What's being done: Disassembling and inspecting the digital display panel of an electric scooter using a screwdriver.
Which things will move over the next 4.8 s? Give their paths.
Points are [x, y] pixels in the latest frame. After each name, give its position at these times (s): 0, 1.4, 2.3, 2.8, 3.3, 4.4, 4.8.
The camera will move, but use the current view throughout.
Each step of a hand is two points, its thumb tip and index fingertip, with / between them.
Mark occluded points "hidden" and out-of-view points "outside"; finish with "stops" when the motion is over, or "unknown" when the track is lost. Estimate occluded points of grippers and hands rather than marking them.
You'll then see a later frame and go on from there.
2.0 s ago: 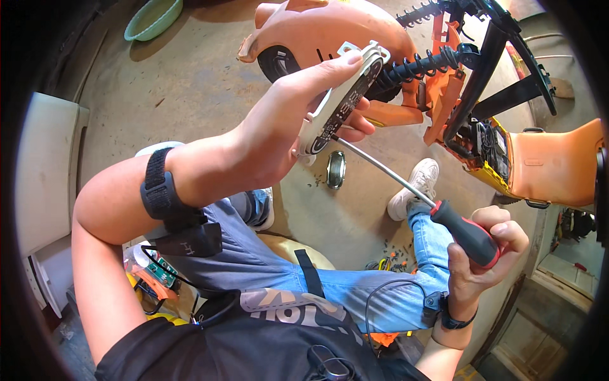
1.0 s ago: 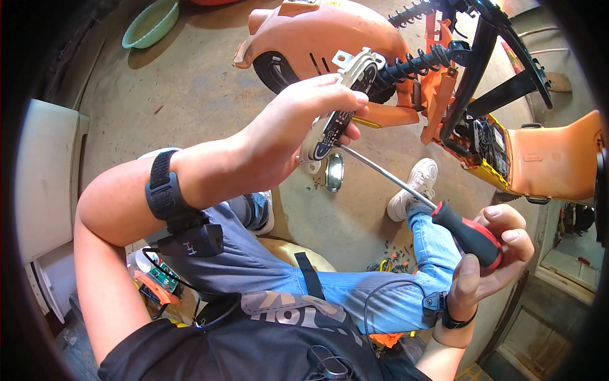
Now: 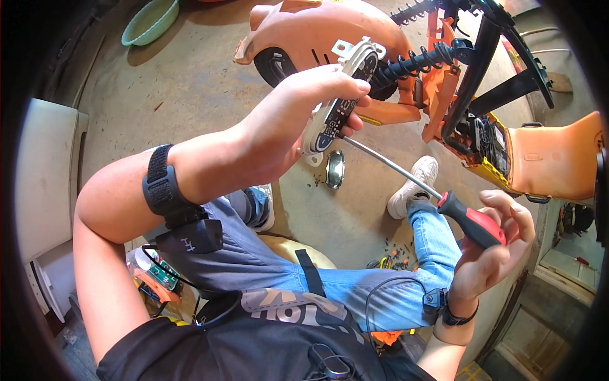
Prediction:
right hand: [499, 265]/[516, 207] [484, 257]/[520, 204] [494, 243]/[524, 198] [498, 241]/[517, 197] [478, 246]/[520, 206] [510, 258]/[522, 191] [487, 256]/[526, 196]

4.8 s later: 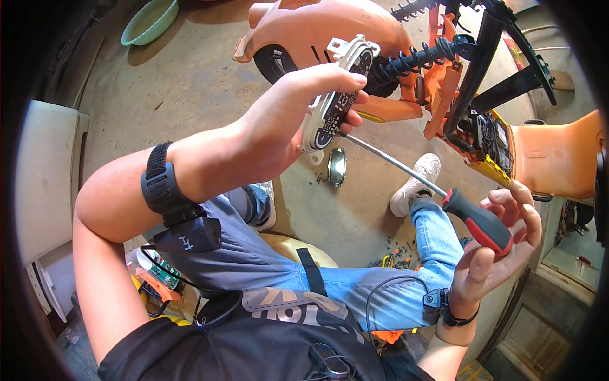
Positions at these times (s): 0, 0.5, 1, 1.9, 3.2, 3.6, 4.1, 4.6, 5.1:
red and black screwdriver: [445, 196] [446, 196] [474, 199] hidden [424, 241] [428, 228] [391, 206] [360, 189] [337, 176]
black digital display board: [344, 100] [344, 101] [341, 101] [354, 110] [378, 187] [370, 167] [351, 127] [370, 85] [350, 77]
white plastic display housing: [332, 97] [333, 98] [330, 96] [343, 101] [372, 174] [368, 151] [344, 124] [366, 105] [344, 81]
small dark screw: hidden hidden [363, 126] hidden hidden [398, 198] hidden hidden hidden
left hand: [357, 73]/[367, 89] [359, 74]/[368, 92] [364, 76]/[366, 85] [381, 119]/[377, 110] [390, 213]/[397, 178] [392, 179]/[388, 158] [377, 92]/[387, 96] [407, 79]/[398, 86] [356, 27]/[376, 56]
right hand: [491, 256]/[530, 194] [490, 245]/[516, 212] [514, 248]/[535, 220] unknown

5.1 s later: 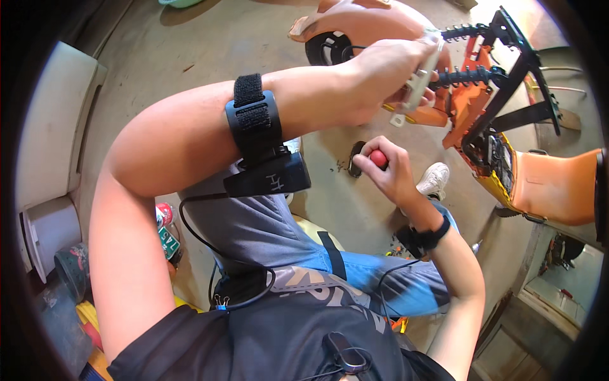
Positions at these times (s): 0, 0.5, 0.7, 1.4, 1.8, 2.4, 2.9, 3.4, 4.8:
red and black screwdriver: [378, 159] outside outside [497, 300] [514, 238] [492, 162] [469, 163] [458, 172] [430, 166]
black digital display board: [423, 76] outside outside [524, 267] [529, 191] [481, 96] [456, 110] [454, 129] [426, 137]
white plastic display housing: [419, 78] outside outside [516, 253] [529, 184] [476, 87] [449, 92] [457, 113] [419, 125]
left hand: [444, 43]/[442, 66] outside outside [560, 331]/[570, 135] [569, 227]/[545, 103] [491, 117]/[480, 61] [456, 110]/[444, 78] [464, 150]/[452, 103] [422, 126]/[416, 119]

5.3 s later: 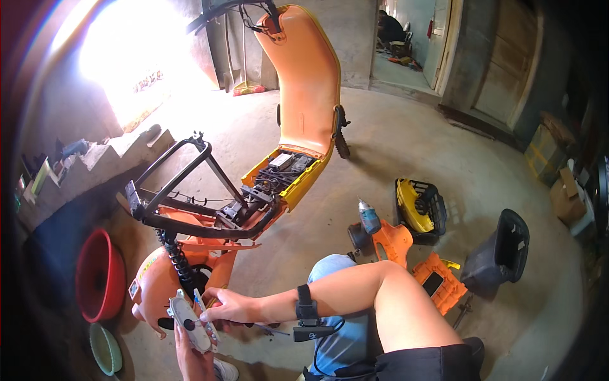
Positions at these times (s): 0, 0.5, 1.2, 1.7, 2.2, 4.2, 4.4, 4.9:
red and black screwdriver: [245, 324] [249, 325] [246, 323] [236, 322] [234, 321] [229, 311] stops
white plastic display housing: [189, 323] [187, 321] [195, 333] [193, 338] [192, 338] [198, 333] stops
left hand: [184, 328]/[188, 313] [177, 325]/[193, 311] [184, 335]/[194, 319] [184, 345]/[190, 325] [183, 347]/[189, 325] [190, 339]/[203, 323] [185, 337]/[200, 320] [195, 342]/[195, 320]
right hand: [202, 317]/[203, 306] [204, 314]/[196, 304] [217, 317]/[208, 317] [214, 319]/[207, 321] [215, 317]/[207, 320] [215, 329]/[210, 309] [210, 321]/[210, 305] [210, 322]/[208, 305]

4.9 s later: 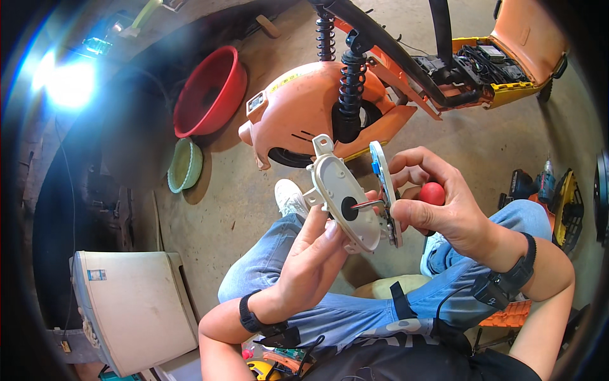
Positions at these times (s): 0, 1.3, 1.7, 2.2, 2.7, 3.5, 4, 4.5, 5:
red and black screwdriver: [431, 196] [421, 204] [419, 206] [426, 198] [426, 197] [428, 193] [429, 196] [428, 213] [426, 213]
black digital display board: [384, 194] [377, 207] [385, 217] [375, 217] [374, 217] [374, 217] [387, 218] [389, 220] [380, 223]
white plastic display housing: [345, 203] [360, 205] [371, 212] [362, 215] [361, 215] [361, 214] [376, 211] [378, 214] [371, 220]
left hand: [337, 222]/[346, 180] [359, 232]/[362, 194] [384, 250]/[380, 205] [376, 246]/[374, 197] [373, 243]/[368, 195] [372, 242]/[368, 192] [377, 253]/[367, 198] [381, 249]/[372, 198] [367, 230]/[384, 196]
right hand: [397, 208]/[390, 170] [381, 229]/[389, 190] [383, 223]/[395, 201] [389, 210]/[392, 182] [390, 205]/[378, 165] [394, 198]/[395, 169] [394, 194]/[395, 168] [391, 190]/[393, 172] [390, 195]/[394, 168]

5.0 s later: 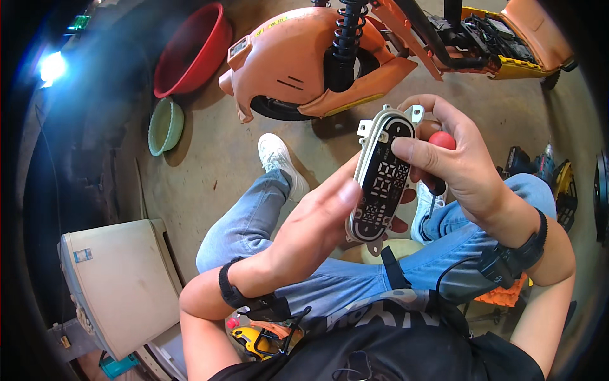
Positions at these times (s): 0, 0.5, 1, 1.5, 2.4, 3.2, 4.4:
red and black screwdriver: [438, 171] [435, 176] [436, 175] [440, 158] [434, 168] [438, 170] [439, 165]
black digital display board: [383, 178] [385, 183] [384, 187] [386, 186] [380, 190] stops
white plastic display housing: [372, 173] [375, 182] [376, 185] [374, 182] [372, 186] [366, 183] [367, 181]
left hand: [373, 184]/[387, 148] [375, 192]/[393, 161] [379, 203]/[394, 166] [384, 210]/[389, 162] [379, 204]/[387, 163] [371, 204]/[377, 157] [375, 205]/[379, 171]
right hand: [398, 145]/[400, 116] [395, 148]/[397, 119] [397, 149]/[393, 114] [394, 177]/[395, 115] [389, 190]/[391, 115] [392, 195]/[387, 113] [394, 190]/[387, 106]

